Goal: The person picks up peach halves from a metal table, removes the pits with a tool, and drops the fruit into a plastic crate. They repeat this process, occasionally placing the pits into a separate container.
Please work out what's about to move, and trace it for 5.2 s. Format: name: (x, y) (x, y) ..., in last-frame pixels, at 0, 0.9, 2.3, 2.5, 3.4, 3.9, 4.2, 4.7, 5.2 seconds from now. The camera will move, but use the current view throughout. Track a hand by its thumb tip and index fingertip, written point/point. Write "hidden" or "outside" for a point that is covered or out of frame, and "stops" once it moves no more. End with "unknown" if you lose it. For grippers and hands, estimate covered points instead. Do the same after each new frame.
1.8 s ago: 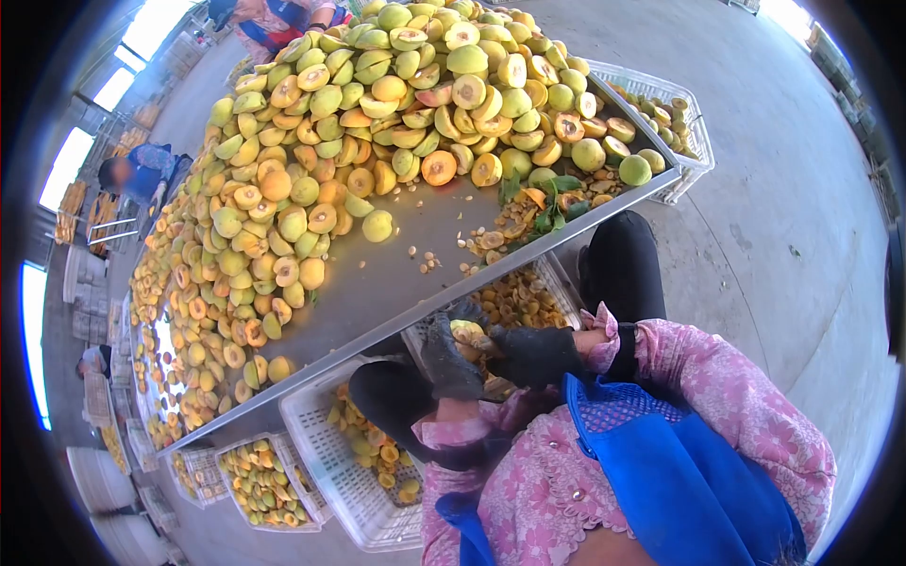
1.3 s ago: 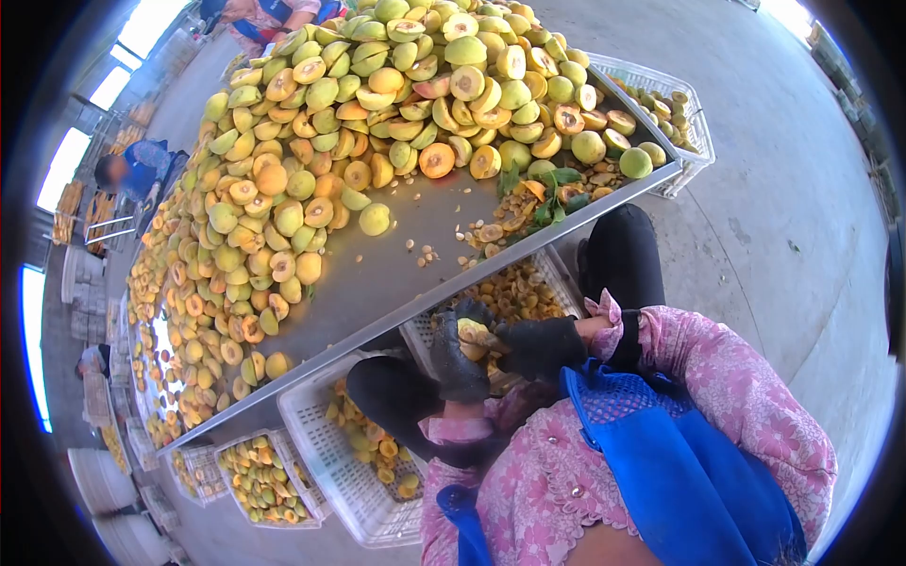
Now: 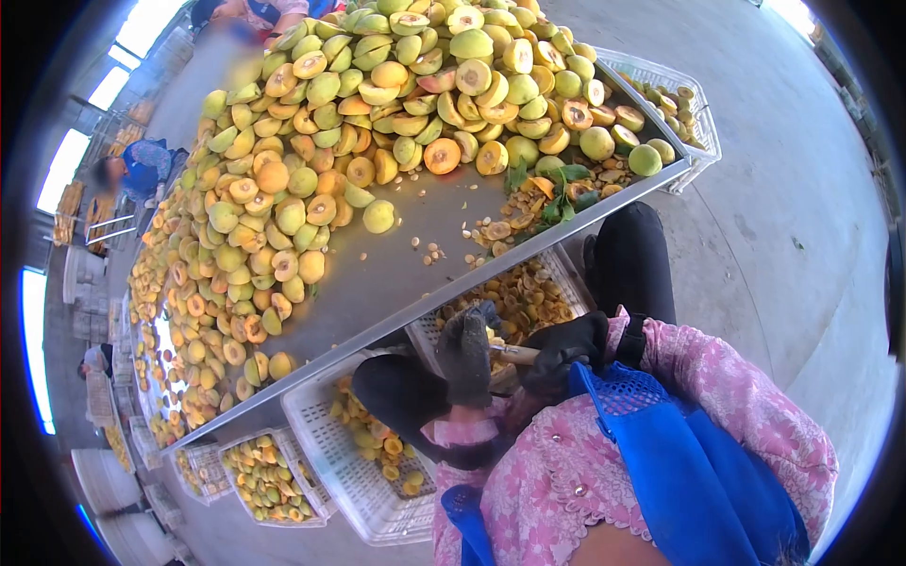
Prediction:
metal pitting tool with wooden handle: (514, 354) hidden (474, 323) (472, 332) (448, 345) (450, 345) (452, 345) (453, 342) (446, 346)
peach half with orange flesh: (378, 215) (381, 199) (452, 316) (454, 328) (422, 342) (427, 343) (432, 345) stops
left hand: (461, 316)/(479, 308) (394, 206)/(372, 200) (425, 306)/(445, 281) (439, 314)/(446, 295) (396, 339)/(411, 311) (401, 341)/(410, 315) (431, 333)/(426, 320) (441, 322)/(433, 313) (418, 324)/(421, 312)
right hand: (544, 392)/(527, 394) (536, 348)/(534, 342) (471, 348)/(445, 334) (476, 353)/(459, 339) (464, 364)/(454, 353) (473, 367)/(460, 350) (473, 366)/(460, 350) (479, 356)/(466, 328) (458, 363)/(451, 348)

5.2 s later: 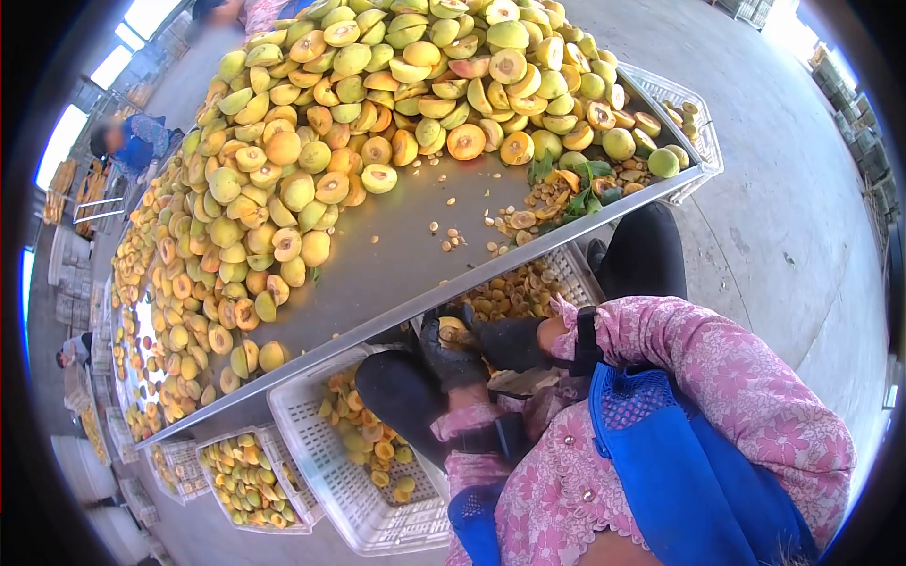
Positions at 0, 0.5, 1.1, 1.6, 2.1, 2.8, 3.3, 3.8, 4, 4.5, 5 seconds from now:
metal pitting tool with wooden handle: (464, 337) (460, 336) (472, 334) (478, 332) (482, 335) (489, 312) (536, 281) (512, 294) (527, 270) (520, 335) (515, 334)
peach half with orange flesh: (452, 331) (447, 333) (458, 328) (466, 328) (454, 337) (493, 330) (487, 344) (506, 338) (488, 332) (487, 336) (497, 334)
left hand: (433, 314)/(437, 301) (431, 318)/(435, 300) (452, 316)/(447, 299) (444, 308)/(453, 298) (433, 322)/(444, 310) (486, 329)/(482, 314) (468, 336)/(477, 312) (527, 343)/(509, 319) (495, 331)/(486, 315) (472, 326)/(481, 289) (463, 319)/(477, 288)
right hand: (479, 355)/(469, 340) (482, 354)/(478, 339) (498, 352)/(490, 343) (506, 351)/(492, 336) (496, 354)/(493, 337) (511, 358)/(506, 320) (532, 315)/(533, 312) (525, 326)/(519, 310) (532, 310)/(526, 294) (535, 362)/(535, 354) (521, 364)/(503, 343)

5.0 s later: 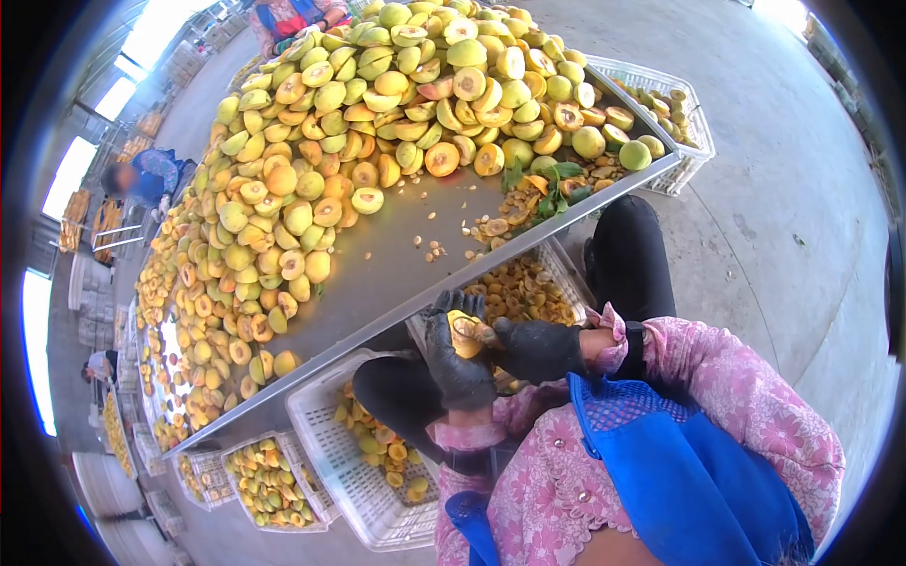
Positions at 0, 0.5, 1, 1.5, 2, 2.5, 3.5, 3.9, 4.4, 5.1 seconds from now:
metal pitting tool with wooden handle: (484, 334) (486, 343) (478, 346) (477, 347) (476, 347) (474, 347) (479, 316) (514, 341) (508, 323) (496, 286)
peach half with orange flesh: (464, 334) (469, 341) (467, 338) (465, 337) (466, 337) (463, 336) (423, 354) hidden hidden hidden
pale yellow-green peach half: (367, 200) (367, 200) (367, 200) (367, 200) (367, 200) (367, 200) (367, 200) (367, 200) (375, 192) (418, 264)
left hand: (431, 322)/(446, 293) (454, 329)/(459, 309) (454, 324)/(456, 309) (445, 326)/(455, 312) (449, 329)/(457, 314) (442, 324)/(452, 310) (411, 339)/(414, 325) (304, 374)/(298, 368) (384, 192)/(360, 186) (383, 250)/(412, 228)
right hand: (490, 361)/(475, 343) (502, 364)/(493, 350) (491, 375)/(478, 365) (491, 373)/(496, 374) (483, 368)/(495, 378) (492, 374)/(490, 379) (488, 347)/(490, 349) (539, 360)/(540, 356) (532, 344)/(533, 342) (506, 312)/(515, 317)

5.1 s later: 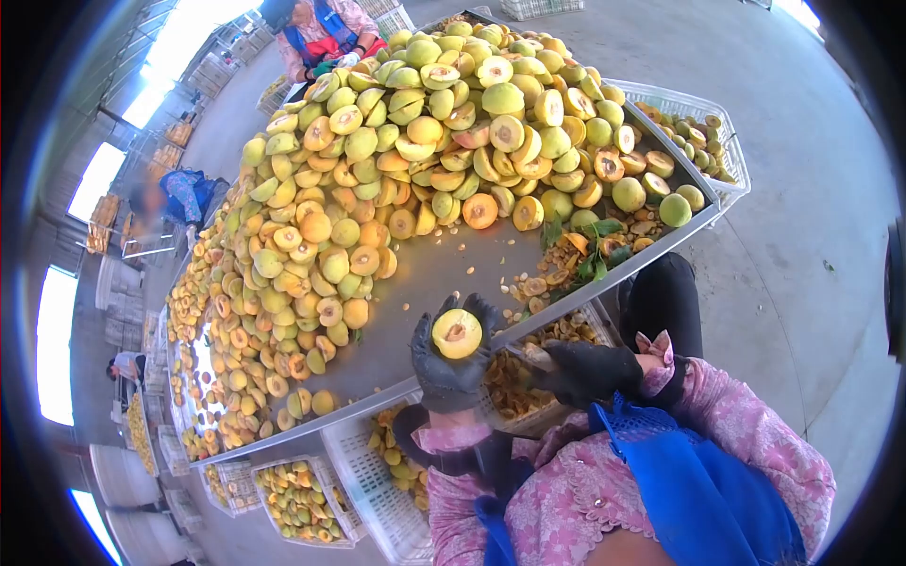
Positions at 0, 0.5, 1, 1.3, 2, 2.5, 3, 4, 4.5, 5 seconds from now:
metal pitting tool with wooden handle: (532, 357) (511, 369) (505, 379) (506, 380) (508, 395) (500, 395) stops
pale yellow-green peach half: (457, 334) (482, 367) (488, 371) (491, 373) (495, 381) (487, 380) stops
left hand: (423, 321)/(452, 297) (449, 354)/(474, 326) (459, 360)/(479, 336) (469, 358)/(487, 342) (482, 371)/(483, 354) (468, 377)/(470, 357) (460, 379)/(473, 358) (468, 376)/(475, 363) (469, 383)/(477, 369) (465, 378)/(471, 363)
right hand: (541, 384)/(549, 385) (520, 402)/(525, 385) (511, 403)/(497, 387) (520, 405)/(511, 395) (517, 411)/(521, 414) (503, 410)/(510, 423) (508, 424)/(505, 435) (508, 415)/(511, 425) (506, 422)/(504, 432) (509, 422)/(512, 427)

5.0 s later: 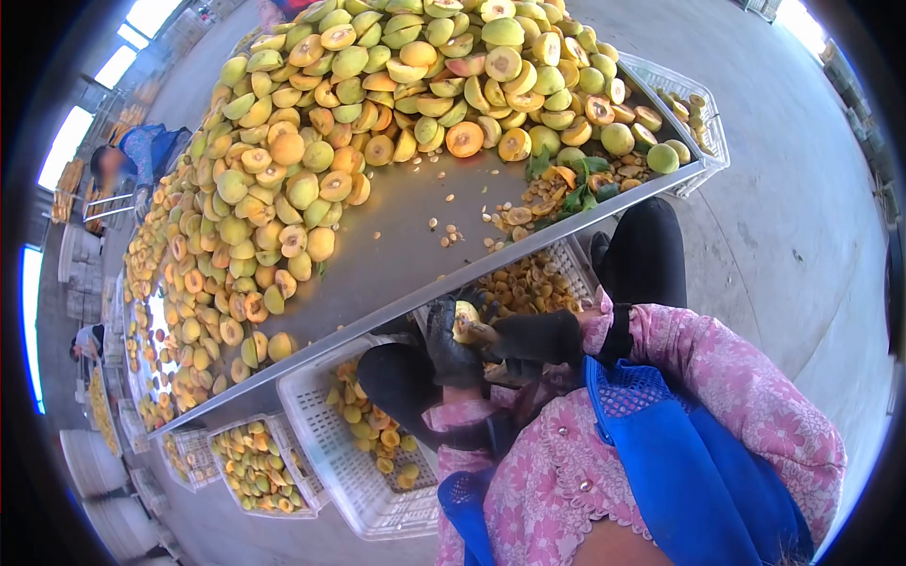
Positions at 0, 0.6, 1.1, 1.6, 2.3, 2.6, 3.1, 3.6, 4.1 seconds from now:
metal pitting tool with wooden handle: (481, 333) (484, 340) (476, 343) (457, 335) (512, 310) (526, 285) (536, 282) (523, 280) (524, 276)
yellow-orange peach half: (358, 188) (358, 188) (358, 188) (358, 188) (358, 188) (358, 188) (368, 192) (443, 248) (474, 286)
left hand: (441, 311)/(447, 296) (444, 317)/(449, 294) (468, 328)/(465, 307) (479, 330)/(467, 308) (308, 292)/(301, 281) (341, 168)/(327, 156) (368, 202)/(353, 191) (433, 243)/(434, 224) (500, 287)/(480, 257)
right hand: (493, 358)/(495, 365) (482, 357)/(494, 370) (484, 356)/(478, 371) (484, 369)/(465, 385) (521, 329)/(520, 339) (535, 299)/(534, 314) (544, 306)/(540, 312) (529, 308)/(537, 312) (530, 304)/(539, 312)

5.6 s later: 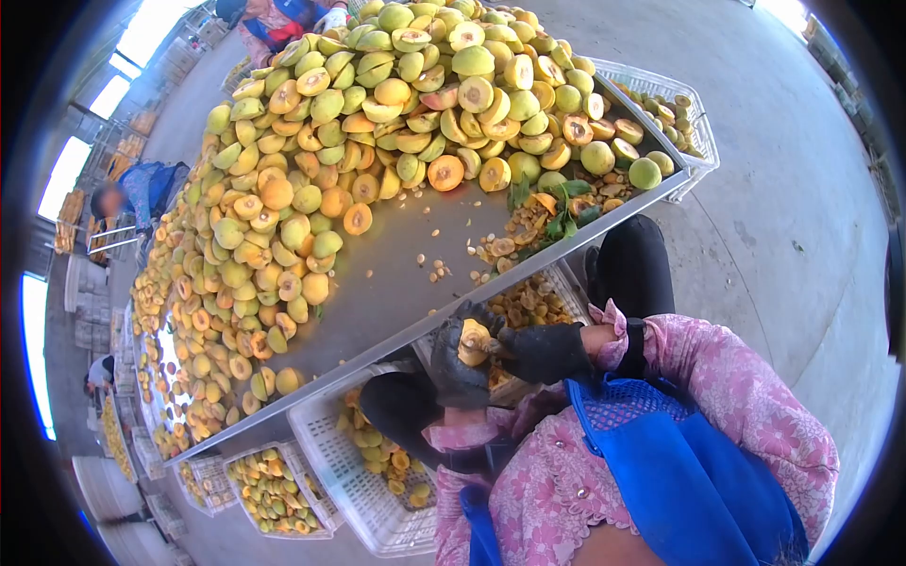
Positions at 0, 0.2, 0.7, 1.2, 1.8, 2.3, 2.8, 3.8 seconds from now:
metal pitting tool with wooden handle: (487, 344) (485, 347) (486, 355) (486, 356) (483, 359) (481, 362) (470, 363) (476, 325)
yellow-orange peach half: (473, 341) (474, 343) (472, 345) (473, 347) (469, 347) (468, 348) (458, 346) (458, 355)
left hand: (462, 330)/(469, 309) (459, 331)/(462, 310) (468, 337)/(457, 320) (467, 343)/(460, 331) (447, 337)/(456, 321) (439, 341)/(448, 322) (450, 344)/(460, 330) (465, 343)/(459, 334)
right hand: (510, 367)/(496, 357) (509, 371)/(494, 359) (491, 372)/(503, 384) (491, 373)/(500, 385) (494, 380)/(500, 385) (494, 390)/(494, 389) (483, 384)/(477, 396) (497, 349)/(488, 336)

